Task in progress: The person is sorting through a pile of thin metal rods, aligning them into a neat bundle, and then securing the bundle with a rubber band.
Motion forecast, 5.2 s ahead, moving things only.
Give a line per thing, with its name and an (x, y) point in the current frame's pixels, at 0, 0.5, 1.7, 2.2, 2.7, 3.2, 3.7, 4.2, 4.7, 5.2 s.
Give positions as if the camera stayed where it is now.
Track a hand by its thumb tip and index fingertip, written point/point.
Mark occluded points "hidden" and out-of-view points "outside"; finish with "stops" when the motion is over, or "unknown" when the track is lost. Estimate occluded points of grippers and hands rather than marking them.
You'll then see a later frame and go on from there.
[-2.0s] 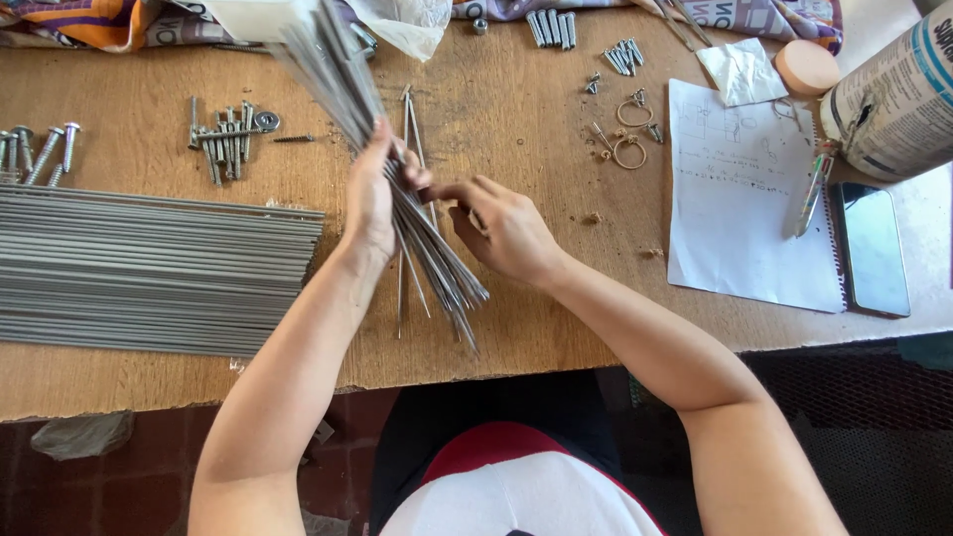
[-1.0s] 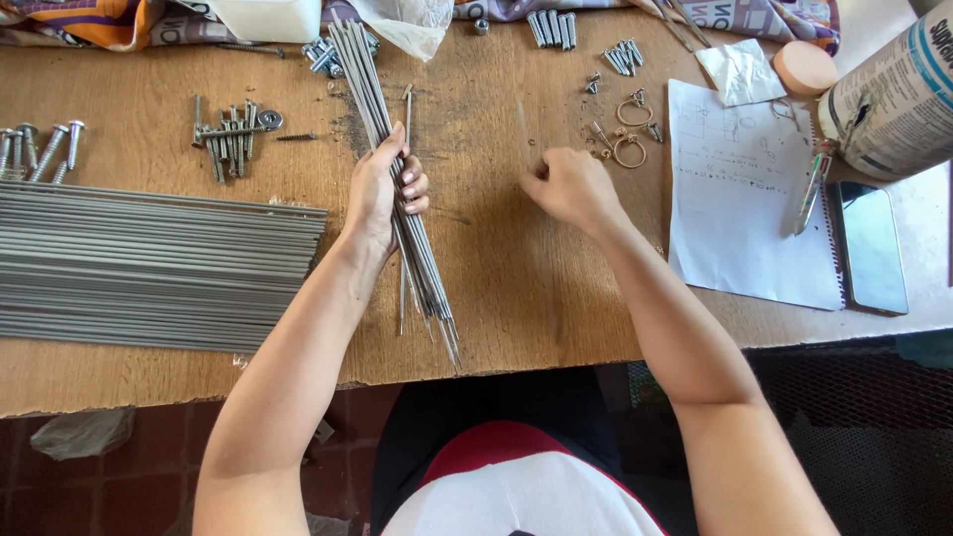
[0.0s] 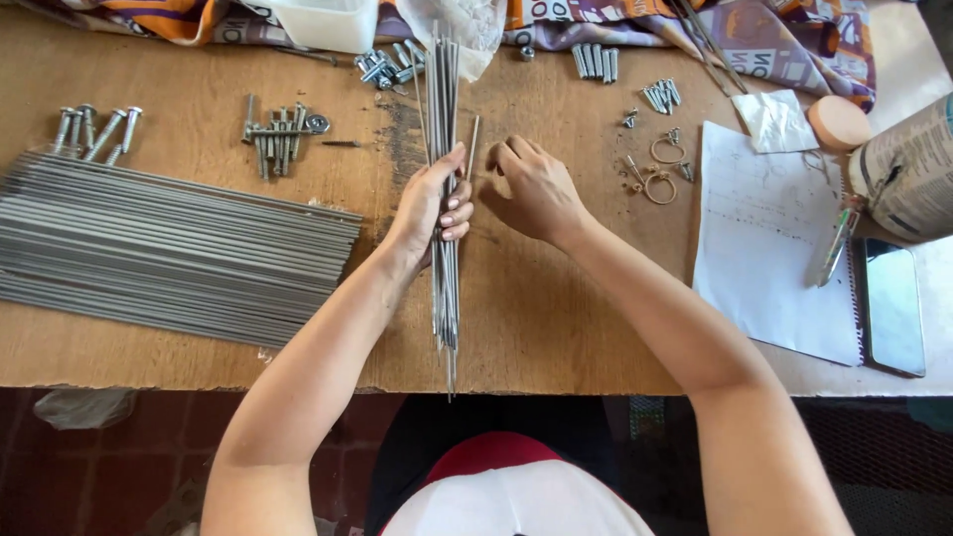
bundle of thin metal rods: (445, 201) (445, 202) (494, 191) (604, 117) (590, 135) (625, 128) (643, 146) (503, 214) (503, 228) (499, 223)
single thin metal rod: (466, 186) (532, 232) hidden hidden hidden hidden hidden hidden hidden hidden
left hand: (460, 146)/(460, 175) (478, 166)/(462, 182) (535, 177)/(516, 193) (626, 137)/(613, 87) (583, 213)/(559, 232) (598, 196)/(596, 187) (567, 197)/(567, 199) (497, 219)/(490, 223) (498, 243)/(490, 245) (503, 239)/(483, 234)
right hand: (486, 184)/(492, 170) (505, 213)/(536, 217) (508, 122)/(498, 111) (616, 39)/outside outside/(622, 27) outside/(669, 16) (748, 47)/(745, 93) (631, 152)/(609, 180) (638, 169)/(619, 208) (651, 167)/(620, 199)

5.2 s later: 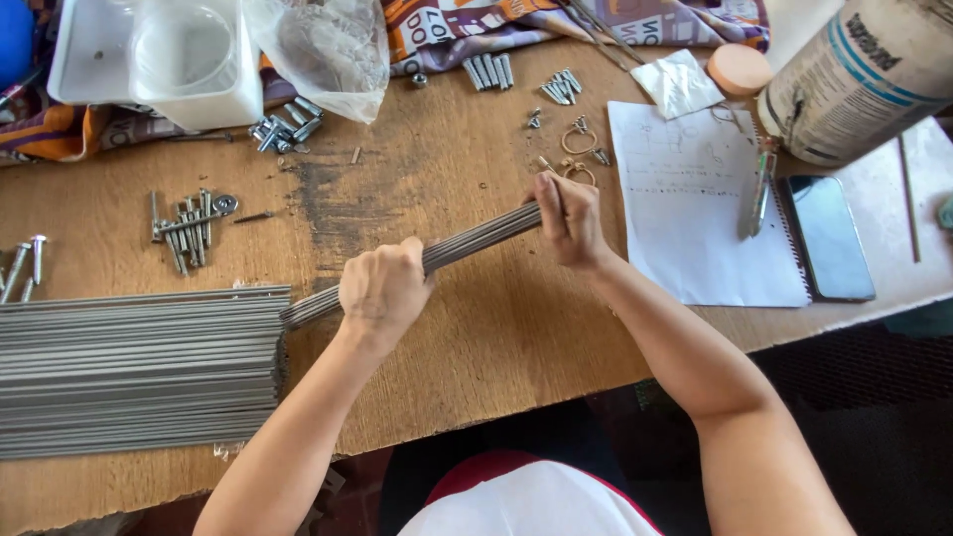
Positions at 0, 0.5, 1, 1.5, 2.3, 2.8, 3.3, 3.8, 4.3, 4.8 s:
bundle of thin metal rods: (420, 262) (395, 263) (383, 262) (379, 260) (385, 264) (405, 260) (379, 264) (378, 261) (374, 257) (389, 260)
tan rubber band: (579, 176) (579, 176) (579, 179) (592, 144) (491, 217) (499, 221) (492, 226) (494, 211) (482, 207) (484, 218)
left hand: (433, 273)/(412, 273) (399, 255)/(392, 269) (397, 243)/(379, 268) (390, 234)/(371, 270) (398, 252)/(376, 271) (394, 244)/(379, 272) (382, 239)/(357, 269) (387, 242)/(367, 271) (375, 233)/(361, 265) (394, 248)/(377, 269)
right hand: (544, 176)/(527, 211) (584, 177)/(591, 170) (595, 175)/(603, 173) (583, 143)/(597, 134) (496, 225)/(492, 207) (552, 210)/(533, 189) (538, 216)/(517, 127) (493, 229)/(507, 159) (502, 223)/(501, 183) (526, 200)/(501, 197)

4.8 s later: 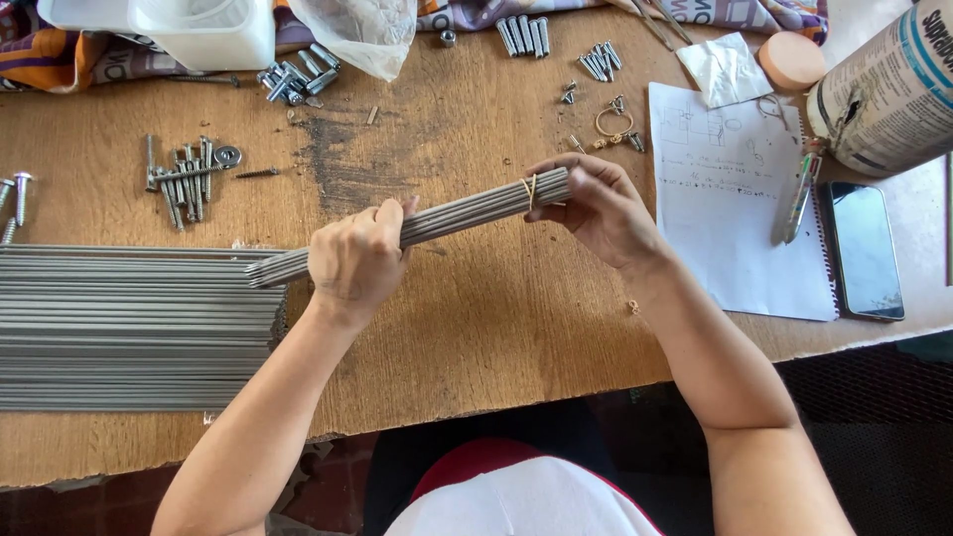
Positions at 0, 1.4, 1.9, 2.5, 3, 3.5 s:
bundle of thin metal rods: (408, 228) (426, 217) (402, 200) (408, 229) (393, 234) (406, 237)
tan rubber band: (530, 192) (532, 170) (496, 148) (531, 201) (540, 208) (554, 209)
left hand: (414, 215)/(393, 236) (413, 234)/(402, 228) (380, 198)/(368, 227) (397, 210)/(374, 236) (392, 203)/(371, 236) (404, 206)/(381, 239)
right hand: (566, 178)/(537, 172) (538, 218)/(537, 221) (596, 174)/(615, 222) (593, 202)/(552, 147) (562, 221)/(540, 186) (525, 239)/(547, 187)

